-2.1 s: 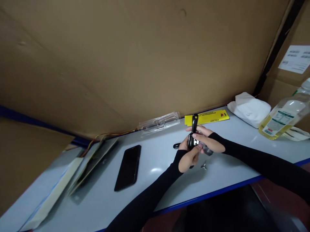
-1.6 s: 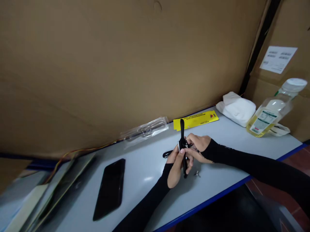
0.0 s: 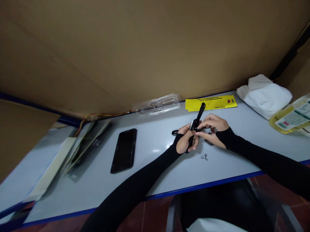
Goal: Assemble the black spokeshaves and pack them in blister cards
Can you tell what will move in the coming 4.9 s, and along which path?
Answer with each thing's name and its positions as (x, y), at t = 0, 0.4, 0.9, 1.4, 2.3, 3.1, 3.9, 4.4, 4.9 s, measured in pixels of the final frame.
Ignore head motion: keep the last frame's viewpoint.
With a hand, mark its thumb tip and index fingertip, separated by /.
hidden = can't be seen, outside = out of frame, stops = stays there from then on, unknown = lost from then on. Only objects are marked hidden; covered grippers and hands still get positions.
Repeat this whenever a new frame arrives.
right hand: (198, 131)/(198, 129) (205, 133)/(201, 135) (203, 131)/(197, 127) (203, 135)/(201, 138) (202, 133)/(197, 131) (198, 132)/(196, 132) (205, 131)/(203, 134) (201, 130)/(198, 132) (200, 131)/(199, 128)

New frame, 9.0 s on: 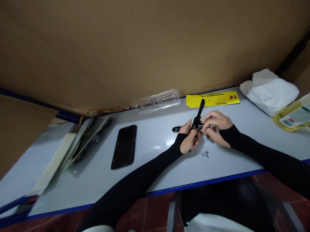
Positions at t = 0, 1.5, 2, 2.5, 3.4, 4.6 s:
black spokeshave: (196, 123) (195, 123) (195, 123) (195, 123) (199, 125) (206, 124)
silver wing screw: (201, 126) (199, 127) (200, 127) (205, 123) hidden (205, 137)
black spokeshave cap plate: (198, 123) (197, 122) (197, 123) (198, 124) (205, 129) (215, 130)
steel spokeshave blade: hidden hidden hidden (193, 123) (201, 123) (220, 131)
left hand: (201, 127)/(201, 117) (203, 127)/(200, 116) (203, 129)/(200, 115) (201, 128)/(197, 114) (204, 127)/(204, 118) (197, 128)/(200, 126)
right hand: (204, 128)/(202, 131) (202, 128)/(199, 126) (202, 129)/(199, 127) (203, 125)/(207, 125) (199, 129)/(205, 127) (217, 128)/(218, 126)

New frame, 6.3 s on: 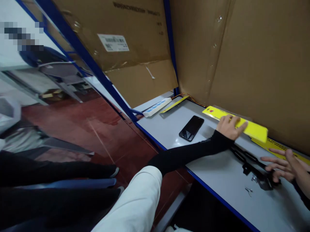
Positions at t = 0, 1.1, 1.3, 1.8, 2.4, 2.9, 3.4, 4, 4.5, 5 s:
black spokeshave: hidden hidden hidden hidden (233, 129) (258, 162) (257, 160) (250, 150) (261, 157) (278, 162)
yellow backing card: (236, 124) (260, 177) (255, 156) (243, 140) (280, 152) (288, 158) stops
clear plastic blister: (233, 121) (303, 188) outside (309, 158) (296, 146) (287, 167) (280, 164) (281, 161) outside outside
left hand: (239, 125)/(246, 124) (282, 175)/(270, 173) (268, 152)/(257, 149) (253, 140)/(247, 137) (242, 128)/(235, 122) (267, 179)/(264, 153) (266, 176)/(266, 153) (261, 163)/(256, 137) (279, 169)/(260, 151) (261, 145)/(251, 143)
right hand: (290, 150)/(271, 157) (299, 152)/(278, 161) (280, 157)/(269, 161) (271, 158)/(283, 160) outside (256, 164)/(257, 158) (258, 165)/(262, 162) (269, 168)/(268, 167) (272, 164)/(258, 151) unknown

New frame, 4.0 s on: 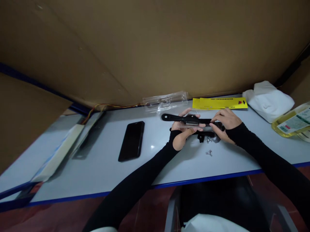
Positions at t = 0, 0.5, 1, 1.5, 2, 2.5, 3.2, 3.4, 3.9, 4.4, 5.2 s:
black spokeshave: (191, 121) (197, 123) (212, 116) (224, 110) (218, 115) (213, 124) (204, 129) (201, 124) (200, 125) (203, 129) (202, 131)
clear plastic blister: (195, 124) (203, 124) (196, 111) (171, 106) (165, 104) (177, 118) stops
left hand: (199, 127)/(189, 105) (208, 125)/(197, 116) (190, 113)/(188, 115) (168, 107)/(168, 105) (157, 103)/(170, 110) (171, 102)/(176, 123) (202, 122)/(204, 127) (202, 126)/(203, 118) (202, 131)/(201, 118) (201, 128)/(200, 128) (207, 138)/(210, 126)
right hand: (211, 124)/(212, 123) (204, 123)/(197, 117) unknown

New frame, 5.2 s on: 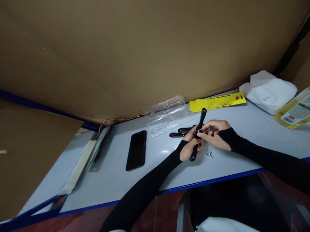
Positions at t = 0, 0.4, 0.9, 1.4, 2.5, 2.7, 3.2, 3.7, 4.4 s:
left hand: (204, 140)/(207, 126) (205, 136)/(200, 120) (206, 134)/(205, 130) (205, 134)/(206, 125) (204, 134)/(201, 119) stops
right hand: (196, 136)/(202, 133) (193, 135)/(202, 132) (204, 130)/(201, 132) (206, 133)/(200, 133) (205, 135)/(204, 135) stops

